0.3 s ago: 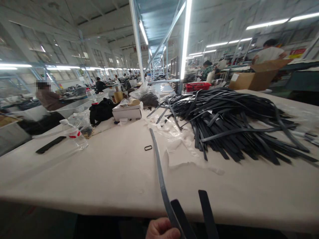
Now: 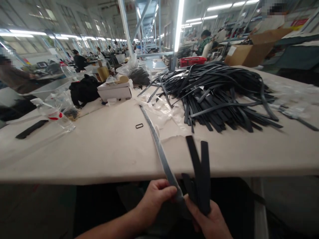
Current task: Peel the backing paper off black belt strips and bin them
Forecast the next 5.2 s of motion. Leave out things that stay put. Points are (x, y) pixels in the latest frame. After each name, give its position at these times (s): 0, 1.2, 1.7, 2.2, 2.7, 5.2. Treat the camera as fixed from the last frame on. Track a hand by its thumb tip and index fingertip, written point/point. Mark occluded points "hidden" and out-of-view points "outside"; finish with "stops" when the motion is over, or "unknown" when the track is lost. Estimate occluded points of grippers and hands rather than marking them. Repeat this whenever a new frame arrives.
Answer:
bundle of black belt strips: hidden hidden (276, 198) (296, 215) outside (194, 167)
black belt strip: (172, 181) (158, 162) (207, 204) (217, 211) (256, 237) hidden
left hand: (178, 190)/(180, 193) (172, 135)/(174, 136) (203, 206)/(203, 210) (209, 207)/(209, 215) outside (129, 147)/(127, 146)

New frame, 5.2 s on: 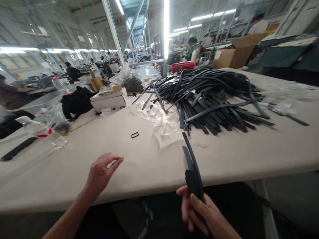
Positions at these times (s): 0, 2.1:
bundle of black belt strips: (193, 176) (187, 154)
left hand: (124, 160)/(122, 158) (166, 133)/(167, 130)
right hand: (191, 193)/(178, 195) (184, 166)/(182, 171)

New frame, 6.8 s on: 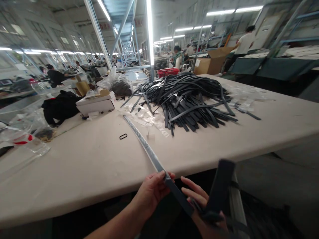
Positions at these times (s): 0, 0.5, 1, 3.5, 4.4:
bundle of black belt strips: (217, 196) (207, 201) hidden hidden (177, 177)
black belt strip: (164, 176) (165, 165) (165, 175) hidden hidden
left hand: (164, 171)/(170, 174) (161, 150)/(164, 150) (173, 157)/(177, 157) (188, 226)/(188, 219) (177, 187)/(173, 187)
right hand: (187, 200)/(182, 190) (188, 193)/(183, 191) unknown

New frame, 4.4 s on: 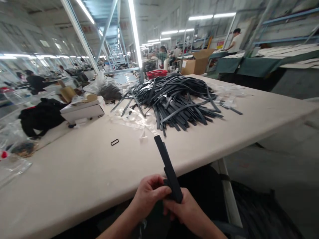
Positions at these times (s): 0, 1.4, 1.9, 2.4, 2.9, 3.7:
bundle of black belt strips: (171, 178) (182, 157) (177, 150) (160, 145) (165, 155) (181, 173)
translucent backing strip: hidden (136, 126) (136, 126) (129, 132) (136, 144) (125, 160)
left hand: (170, 188)/(167, 189) (143, 143)/(145, 142) (147, 142)/(146, 145) (146, 151)/(149, 147) (152, 162)/(156, 162) (147, 157)/(149, 164)
right hand: (160, 198)/(163, 209) (172, 160)/(167, 159) (166, 153)/(165, 151) (152, 152)/(151, 157) (155, 163)/(154, 169) (170, 183)/(171, 191)

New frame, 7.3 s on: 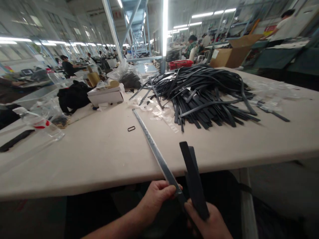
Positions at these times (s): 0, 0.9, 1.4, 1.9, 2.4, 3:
bundle of black belt strips: hidden hidden (258, 191) (252, 195) hidden outside
black belt strip: (169, 178) (158, 160) (191, 180) (217, 211) outside hidden
translucent backing strip: (154, 147) (158, 160) (179, 179) (206, 203) (244, 238) hidden
left hand: (176, 186)/(181, 190) (153, 137)/(156, 138) (191, 181)/(195, 186) (221, 222)/(220, 223) (225, 238)/(226, 231) (186, 209)/(187, 203)

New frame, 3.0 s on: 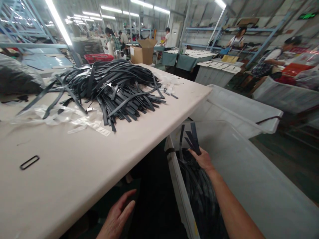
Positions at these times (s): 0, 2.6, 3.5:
bundle of black belt strips: (194, 143) hidden (96, 152)
translucent backing strip: hidden (87, 136) (90, 170)
left hand: (134, 200)/(137, 192) (95, 146)/(100, 145) (101, 181)/(107, 187)

